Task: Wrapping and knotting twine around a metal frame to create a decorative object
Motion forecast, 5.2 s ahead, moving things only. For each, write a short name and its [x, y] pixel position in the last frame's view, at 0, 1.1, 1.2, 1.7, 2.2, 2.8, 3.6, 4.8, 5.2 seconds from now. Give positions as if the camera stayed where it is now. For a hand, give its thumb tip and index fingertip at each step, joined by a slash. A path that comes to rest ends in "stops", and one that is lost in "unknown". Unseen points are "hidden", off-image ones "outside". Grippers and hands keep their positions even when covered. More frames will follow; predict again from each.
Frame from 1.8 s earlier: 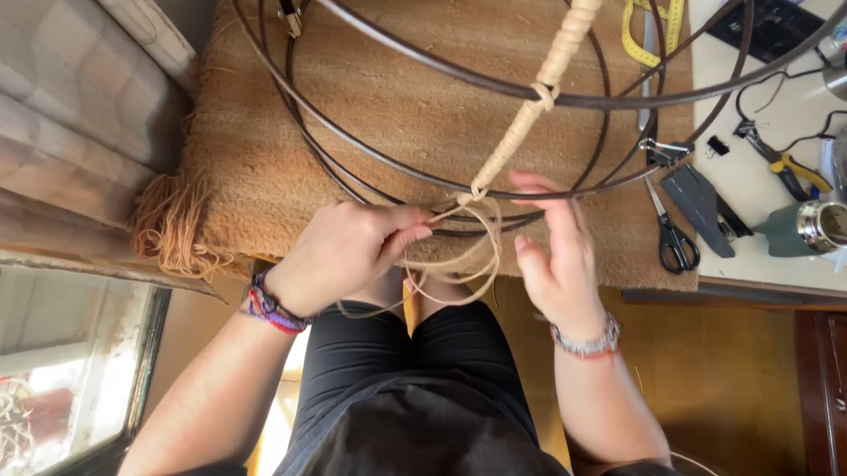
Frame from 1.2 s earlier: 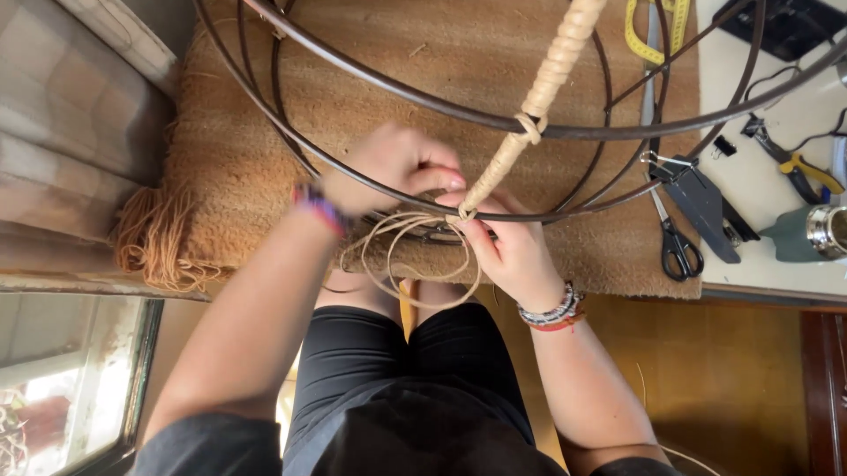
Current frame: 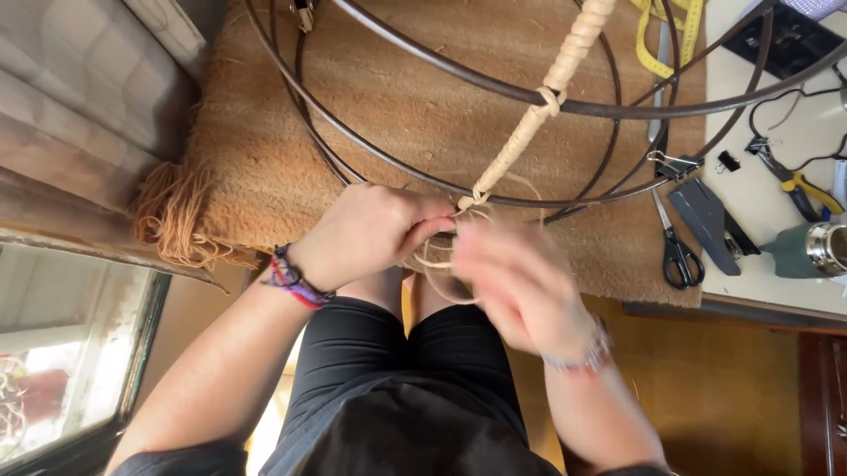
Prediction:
beige twine: [447, 245] [455, 246] [451, 246] [452, 253] [431, 233] [445, 219] [439, 229] [452, 217] [451, 229]
left hand: [450, 222]/[450, 222] [428, 251]/[435, 232] [444, 258]/[446, 225] [443, 252]/[423, 256] [444, 259]/[449, 275] [487, 168]/[482, 155] [431, 262]/[436, 233] [451, 244]/[436, 243] [450, 267]/[435, 242]
right hand: [483, 276]/[456, 269] [529, 334]/[539, 337] [525, 328]/[531, 339] [458, 216]/[448, 206] [450, 208]/[442, 206] [478, 206]/[477, 202] [439, 352]/[430, 319] [458, 293]/[452, 293] [427, 302]/[431, 308]

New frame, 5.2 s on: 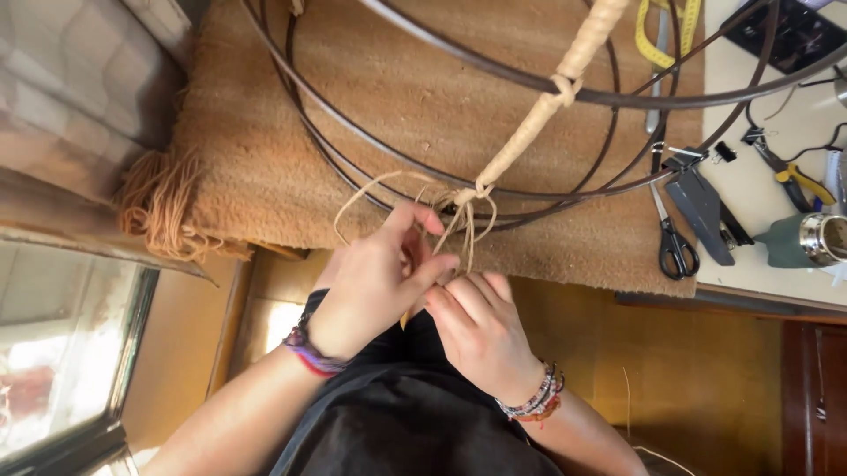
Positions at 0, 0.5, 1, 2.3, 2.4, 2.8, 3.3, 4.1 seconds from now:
beige twine: [453, 222] [457, 200] [441, 224] [450, 217] [453, 221] [441, 221] [443, 237] [455, 225]
left hand: [452, 261]/[436, 235] [424, 205]/[400, 205] [422, 210]/[395, 211] [420, 200]/[391, 199] [420, 208]/[388, 205] [419, 209]/[394, 206] [419, 213]/[395, 211] [418, 213]/[395, 214]
right hand: [429, 297]/[432, 303] [494, 206]/[492, 194] [461, 206]/[447, 195] [499, 271]/[488, 290] [526, 212]/[535, 175] [469, 221]/[456, 169] [451, 299]/[453, 287] [422, 298]/[418, 269]

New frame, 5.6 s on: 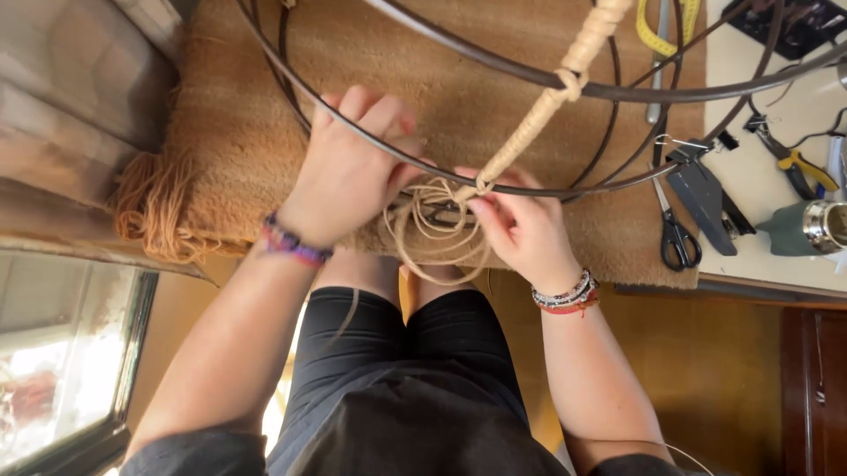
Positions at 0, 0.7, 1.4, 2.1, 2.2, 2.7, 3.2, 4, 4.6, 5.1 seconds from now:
beige twine: [437, 227] [472, 227] [463, 230] [451, 238] [439, 234] [445, 235] [437, 225] [435, 225] [446, 219] [453, 212]
large black binder clip: [684, 153] [684, 153] [684, 153] [505, 208] [472, 198] [455, 200] stops
left hand: [433, 164]/[408, 153] [464, 224]/[419, 210] [449, 211]/[426, 224] [441, 195]/[422, 202] [439, 201]/[421, 209] [429, 198]/[418, 205] [359, 207]/[367, 206] [464, 300]/[484, 322] [373, 211]/[388, 214] [374, 164]/[381, 160]
right hand: [474, 201]/[462, 188] [460, 287]/[452, 287] [712, 177]/[660, 126] [499, 223]/[510, 193] [475, 211]/[485, 196] [453, 206]/[463, 193] [542, 174]/[534, 147] [407, 338]/[411, 331] [556, 218]/[539, 204] [571, 184]/[559, 178]

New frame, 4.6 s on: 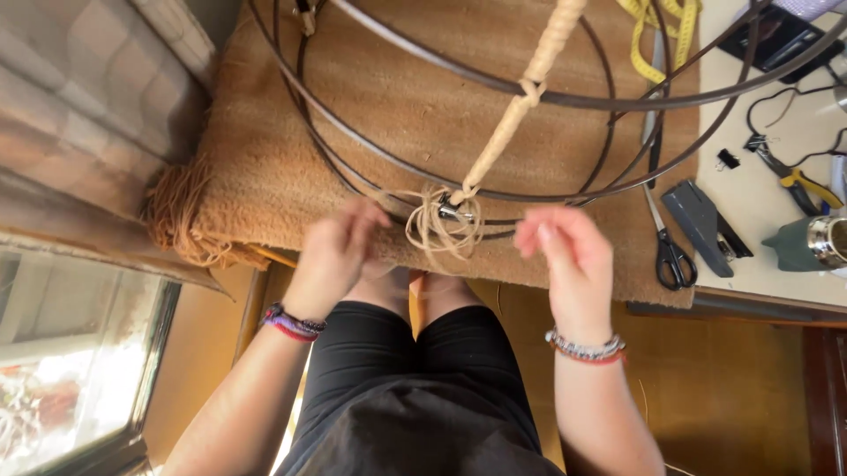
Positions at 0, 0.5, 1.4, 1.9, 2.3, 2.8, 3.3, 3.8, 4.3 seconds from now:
beige twine: [443, 227] [451, 221] [429, 213] [429, 211] [441, 224] [441, 222] [447, 221] [441, 218] [436, 226]
left hand: [377, 221]/[391, 224] [376, 174]/[382, 172] [317, 162]/[309, 170] [402, 137]/[391, 137] [335, 240]/[336, 226] [512, 288]/[540, 307] [400, 339]/[379, 349] [422, 325]/[426, 352] [434, 304]/[438, 319]
right hand: [545, 226]/[529, 213] [558, 195]/[547, 190] [561, 280]/[544, 284] [481, 209]/[478, 192] [535, 179]/[537, 169] [470, 326]/[462, 314] [680, 274]/[654, 289] [531, 287]/[484, 272] [451, 332]/[447, 320]

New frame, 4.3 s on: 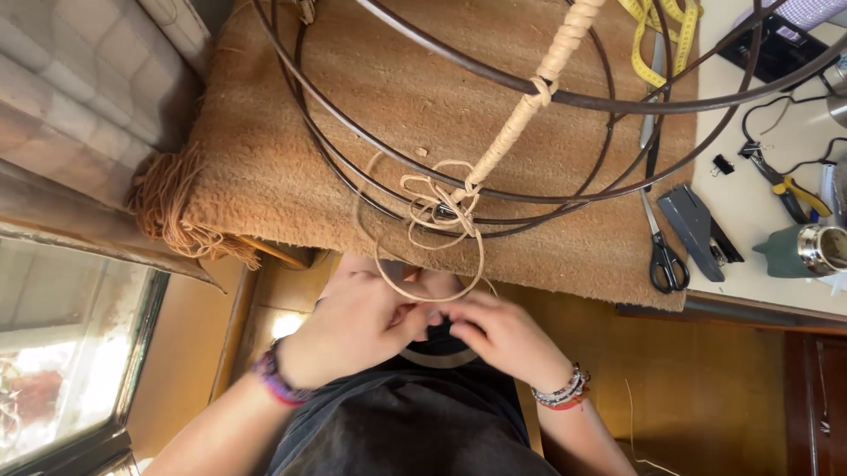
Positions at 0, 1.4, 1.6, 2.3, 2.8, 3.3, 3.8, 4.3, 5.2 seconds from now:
beige twine: [434, 222] [434, 216] [433, 220] [438, 215] [425, 208] [431, 220] [449, 214] stops
left hand: [432, 303]/[435, 318] [409, 300]/[425, 305] [437, 322]/[438, 335] [312, 191]/[291, 133] [197, 159]/[186, 142] [391, 184]/[416, 181] [429, 300]/[460, 281] [488, 284]/[493, 285] [437, 272]/[484, 249]
right hand: [447, 330]/[443, 317] [487, 291]/[469, 266] [478, 282]/[453, 255] [487, 255]/[478, 250] [488, 205]/[486, 185] [503, 188]/[502, 193] [453, 289]/[439, 289] [609, 251]/[539, 240] [445, 345]/[448, 352]

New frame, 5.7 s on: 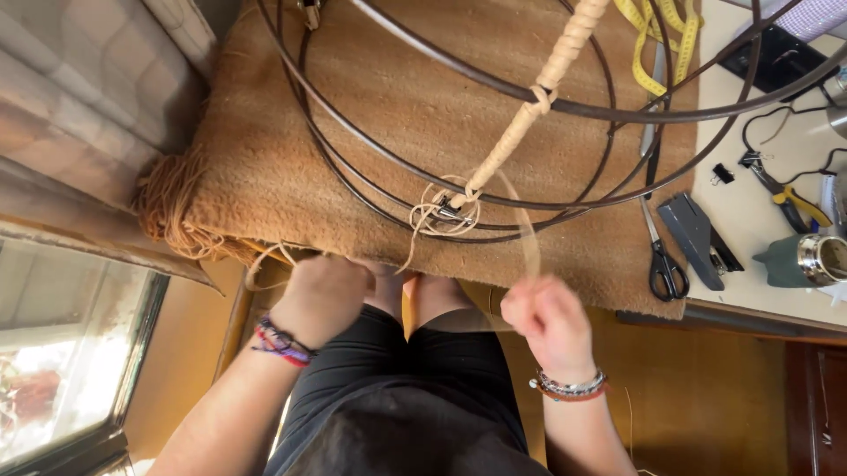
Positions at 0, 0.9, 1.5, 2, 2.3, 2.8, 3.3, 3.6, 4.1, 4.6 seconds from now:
beige twine: [446, 216] [455, 207] [434, 227] [446, 231] [456, 230] [454, 218] [457, 221] [464, 221] [451, 221] [440, 235]
left hand: [355, 286]/[356, 294] [426, 216]/[413, 225] [469, 276]/[465, 247] [428, 278]/[443, 288] [425, 293]/[426, 282] [477, 265]/[465, 233] [465, 248]/[483, 202] [468, 249]/[487, 217] [460, 252]/[486, 242] [500, 286]/[480, 266]
right hand: [544, 287]/[527, 313] [484, 191]/[488, 195] [441, 292]/[441, 288] [581, 255]/[568, 257] [609, 265]/[594, 286] [525, 300]/[509, 308] [527, 295]/[509, 303] [539, 275]/[514, 273] [502, 232]/[486, 215] [437, 330]/[427, 313]

